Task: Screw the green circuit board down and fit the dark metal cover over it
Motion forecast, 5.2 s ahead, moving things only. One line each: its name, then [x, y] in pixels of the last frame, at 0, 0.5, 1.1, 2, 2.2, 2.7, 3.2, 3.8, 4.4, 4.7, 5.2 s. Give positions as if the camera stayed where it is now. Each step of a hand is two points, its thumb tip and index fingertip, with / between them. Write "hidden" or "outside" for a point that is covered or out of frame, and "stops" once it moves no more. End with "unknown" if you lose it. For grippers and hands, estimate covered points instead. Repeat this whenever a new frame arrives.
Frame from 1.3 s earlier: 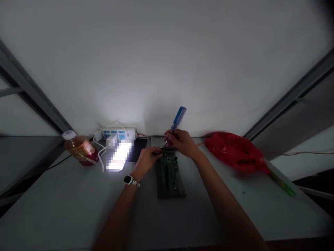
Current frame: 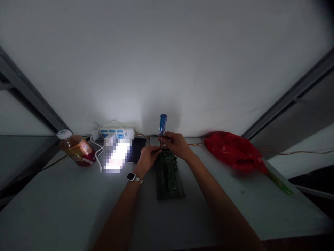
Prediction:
left hand: [161, 151]/[162, 149] [163, 151]/[163, 148] [162, 147]/[163, 146] [163, 148]/[163, 146] [164, 147]/[162, 147] [162, 149]/[164, 148] [163, 148]/[163, 148] [163, 149]/[166, 150] [161, 149]/[163, 149] [168, 168]/[162, 173] [169, 168]/[164, 172]
right hand: [161, 139]/[157, 139] [161, 138]/[161, 140] [161, 139]/[159, 139] [161, 138]/[162, 140] [160, 138]/[165, 142] [162, 139]/[162, 140] [160, 139]/[161, 141] [163, 138]/[161, 133] [158, 136]/[167, 136] stops

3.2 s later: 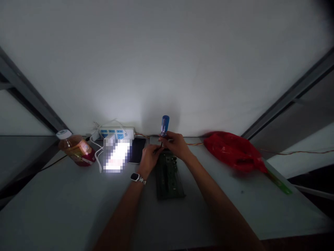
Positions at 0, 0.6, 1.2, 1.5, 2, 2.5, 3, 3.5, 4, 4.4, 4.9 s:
blue-handled screwdriver: [163, 134] [165, 134] [163, 134] [164, 133] [165, 134] [169, 131] [168, 138] [191, 145] [196, 155] stops
left hand: [163, 148]/[163, 148] [162, 149]/[166, 149] [161, 149]/[162, 149] [168, 168]/[162, 172] [169, 168]/[164, 172] [173, 174]/[170, 177] [174, 173]/[171, 179] [167, 159]/[161, 166] [166, 159]/[165, 158] [163, 159]/[165, 158] [164, 160]/[164, 158]
right hand: [160, 139]/[160, 141] [163, 138]/[161, 133] [158, 136]/[167, 136] [159, 135]/[168, 135] [159, 135]/[166, 135] [161, 134]/[157, 143] [162, 138]/[158, 147] [181, 146]/[183, 147] [183, 153]/[189, 154] stops

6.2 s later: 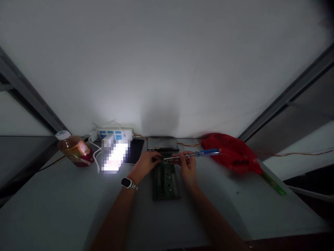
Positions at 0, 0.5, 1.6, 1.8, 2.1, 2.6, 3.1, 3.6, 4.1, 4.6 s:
blue-handled screwdriver: [194, 155] [195, 153] [191, 142] [176, 131] [168, 133] [169, 134] [168, 134] [166, 134] [166, 136] [168, 135]
left hand: [161, 161]/[163, 158] [162, 160]/[164, 156] [164, 153]/[167, 151] [166, 152]/[168, 149] stops
right hand: [181, 153]/[185, 154] [182, 152]/[182, 154] [179, 146]/[179, 144] [167, 141]/[167, 139] [162, 141]/[161, 141] [162, 141]/[161, 142] [162, 141]/[161, 141] [163, 140]/[160, 140] [163, 141]/[167, 144] [165, 142]/[162, 140]

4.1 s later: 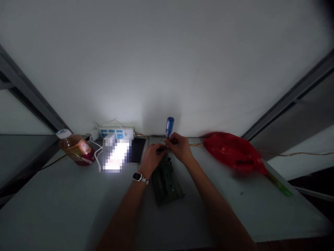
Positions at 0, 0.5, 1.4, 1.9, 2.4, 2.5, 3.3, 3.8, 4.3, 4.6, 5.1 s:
left hand: [167, 150]/[167, 148] [167, 150]/[169, 148] [167, 150]/[170, 150] [166, 149]/[168, 148] [168, 150]/[168, 147] [166, 149]/[169, 148] [169, 149]/[171, 151] [169, 150]/[172, 151] [163, 153]/[164, 154] [163, 154]/[164, 154] [156, 169]/[150, 176]
right hand: [165, 140]/[169, 143] [167, 141]/[164, 139] [167, 140]/[165, 141] [165, 139]/[169, 144] [164, 141]/[168, 145] [164, 141]/[169, 146] [167, 139]/[167, 137] [168, 138]/[170, 136] [166, 135]/[175, 137] [167, 134]/[173, 136] [169, 141]/[167, 144]

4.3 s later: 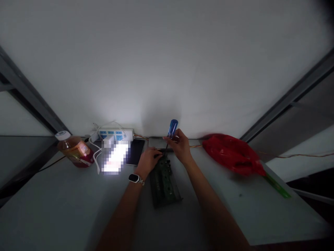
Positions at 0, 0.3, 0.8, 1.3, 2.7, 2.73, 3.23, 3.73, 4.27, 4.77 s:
blue-handled screwdriver: [170, 137] [170, 136] [173, 138] [190, 176] [187, 181] stops
green circuit board in metal tray: [165, 184] [165, 184] [164, 183] [166, 180] [166, 169] [166, 169] [158, 163] [155, 164] [157, 163] [155, 164]
dark metal cover: [160, 144] [160, 144] [160, 144] [160, 144] [172, 132] [176, 132] [175, 163] [170, 165] [173, 165] [169, 166]
left hand: [162, 155]/[164, 156] [162, 155]/[163, 155] [155, 171]/[149, 178] [157, 168]/[154, 170] [158, 163]/[157, 165] [158, 162]/[156, 163] [154, 156]/[152, 152] stops
right hand: [165, 137]/[174, 139] [166, 136]/[172, 138] [168, 143]/[166, 146] [188, 169]/[189, 179] [176, 136]/[177, 130] [180, 135]/[181, 129] [182, 154]/[176, 156] [179, 156]/[173, 157] stops

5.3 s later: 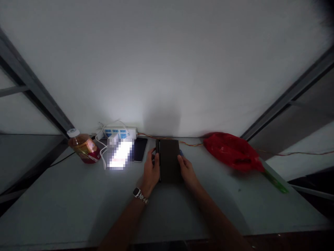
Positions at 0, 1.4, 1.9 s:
dark metal cover: [170, 160] [178, 147] [165, 152]
left hand: [158, 154]/[156, 149] [156, 156]/[160, 155] [171, 168]/[175, 168]
right hand: [178, 155]/[172, 156] [180, 156]/[187, 144] [175, 160]/[169, 149]

